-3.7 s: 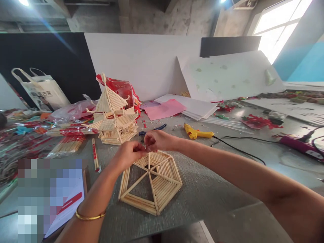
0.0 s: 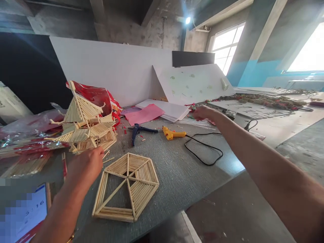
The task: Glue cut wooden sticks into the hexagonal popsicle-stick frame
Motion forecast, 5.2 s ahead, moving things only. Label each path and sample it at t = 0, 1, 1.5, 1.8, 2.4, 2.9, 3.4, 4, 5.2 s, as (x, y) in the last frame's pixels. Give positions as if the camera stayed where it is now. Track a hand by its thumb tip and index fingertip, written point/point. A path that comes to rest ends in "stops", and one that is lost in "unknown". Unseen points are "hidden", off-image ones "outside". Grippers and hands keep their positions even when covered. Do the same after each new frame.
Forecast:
blue-handled cutters: (137, 130) hidden hidden (138, 126) (144, 127) (148, 126) (148, 126) (148, 125) (136, 141)
short wooden stick piece: hidden hidden (121, 154) (126, 158) (136, 176) (136, 176) (137, 177) (136, 178) (110, 139)
left hand: (100, 155)/(102, 160) (103, 160)/(105, 162) (117, 159)/(120, 157) (127, 163)/(125, 166) (136, 178)/(134, 181) (135, 180)/(134, 183) (135, 179)/(135, 183) (133, 181)/(135, 184) (111, 144)/(110, 143)

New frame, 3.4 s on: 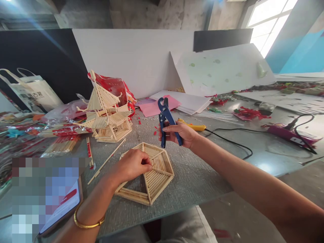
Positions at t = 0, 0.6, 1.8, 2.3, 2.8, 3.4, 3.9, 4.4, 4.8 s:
blue-handled cutters: (166, 115) (166, 115) (153, 131) (149, 136) (148, 138) (148, 138) (147, 139) (148, 138) (147, 134)
short wooden stick piece: (152, 165) (151, 167) (128, 127) (129, 126) (130, 127) (130, 128) (130, 129) (134, 127) (136, 128)
left hand: (151, 167)/(150, 171) (148, 169)/(150, 171) (129, 131)/(128, 131) (130, 130)/(128, 129) (129, 131)/(127, 130) (128, 133)/(127, 131) (127, 134)/(127, 129) (129, 133)/(128, 127) (132, 132)/(130, 128)
right hand: (164, 130)/(162, 126) (164, 131)/(162, 127) (160, 143)/(164, 144) (160, 147)/(158, 143) (160, 148)/(159, 147) (159, 150)/(157, 147) (159, 151)/(158, 148) (160, 150)/(159, 148) (159, 144)/(160, 144)

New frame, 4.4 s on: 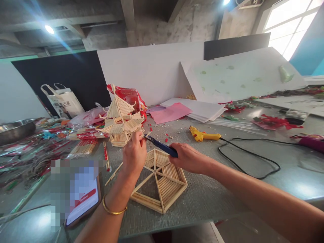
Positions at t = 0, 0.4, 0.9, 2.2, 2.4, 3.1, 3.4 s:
blue-handled cutters: (161, 145) (159, 141) (159, 139) (153, 139) stops
short wooden stick piece: (147, 134) (148, 135) (145, 135) (138, 135) hidden hidden hidden
right hand: (172, 158)/(171, 156) (171, 151)/(172, 152) (171, 148)/(173, 150) (160, 149)/(166, 150) (161, 150)/(167, 151) (155, 148)/(167, 147) (156, 150)/(166, 148)

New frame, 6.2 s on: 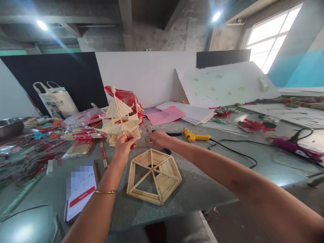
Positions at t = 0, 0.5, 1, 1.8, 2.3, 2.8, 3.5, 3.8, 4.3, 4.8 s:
blue-handled cutters: (163, 148) (159, 136) stops
short wooden stick piece: (138, 137) (145, 140) (149, 140) (152, 142) (152, 149) (153, 153) (158, 166) (158, 171) stops
left hand: (139, 138)/(135, 138) (145, 140)/(143, 137) (150, 141)/(147, 140) (152, 144)/(151, 145) (150, 150)/(151, 151) (151, 155)/(152, 156) (157, 166)/(156, 169) (157, 172)/(155, 176) stops
right hand: (154, 142)/(152, 143) (165, 134)/(166, 134) (158, 142)/(166, 139) (152, 143)/(155, 146) (152, 150)/(155, 152) (154, 154)/(156, 156) (156, 150)/(159, 152) stops

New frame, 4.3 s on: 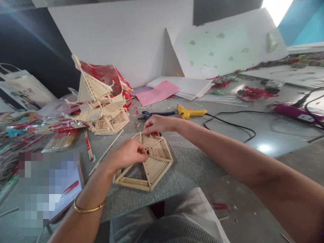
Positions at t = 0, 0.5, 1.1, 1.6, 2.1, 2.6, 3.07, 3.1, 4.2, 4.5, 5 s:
yellow hot glue gun: (187, 113) (187, 113) (187, 113) (187, 113) (186, 112) (179, 97) (168, 127) (168, 127) (167, 130) stops
short wooden stick piece: (148, 155) (147, 154) (147, 154) (146, 153) (146, 148) (142, 129) (135, 122) (135, 122) (138, 125) stops
left hand: (146, 158)/(145, 162) (146, 157)/(144, 161) (145, 157)/(143, 162) (145, 157)/(142, 161) (147, 147)/(145, 151) (144, 131)/(143, 131) (136, 125)/(134, 123) (136, 125)/(134, 122) (139, 127)/(136, 128) stops
right hand: (143, 134)/(148, 137) (144, 135)/(148, 137) (144, 136)/(148, 137) (170, 102)/(170, 104) (190, 118)/(191, 115) (182, 104)/(182, 101) (165, 132)/(165, 127) (165, 133)/(166, 127) (164, 137)/(168, 134) stops

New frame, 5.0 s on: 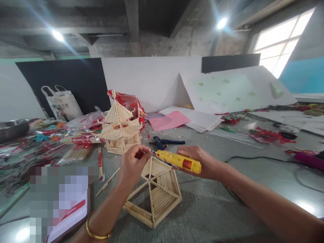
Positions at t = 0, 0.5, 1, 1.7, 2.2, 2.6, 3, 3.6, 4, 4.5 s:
yellow hot glue gun: (179, 161) (186, 149) (178, 168) (177, 169) (176, 169) (180, 144) (184, 141) (182, 142) stops
short wooden stick piece: (150, 151) (147, 151) (148, 149) (149, 150) (149, 150) (151, 151) (158, 178) (155, 180) stops
left hand: (151, 153)/(148, 153) (146, 149)/(143, 150) (145, 147)/(144, 150) (145, 150)/(145, 150) (145, 150)/(145, 150) (152, 154)/(149, 156) (158, 180)/(154, 184) (156, 184)/(151, 189) (154, 183)/(149, 188) (153, 185)/(149, 190)
right hand: (176, 169)/(183, 166) (178, 154)/(184, 153) (177, 168)/(179, 168) (176, 170)/(179, 169) (176, 169)/(179, 169) (182, 149)/(183, 147) (182, 145)/(188, 145) (181, 147)/(185, 146) stops

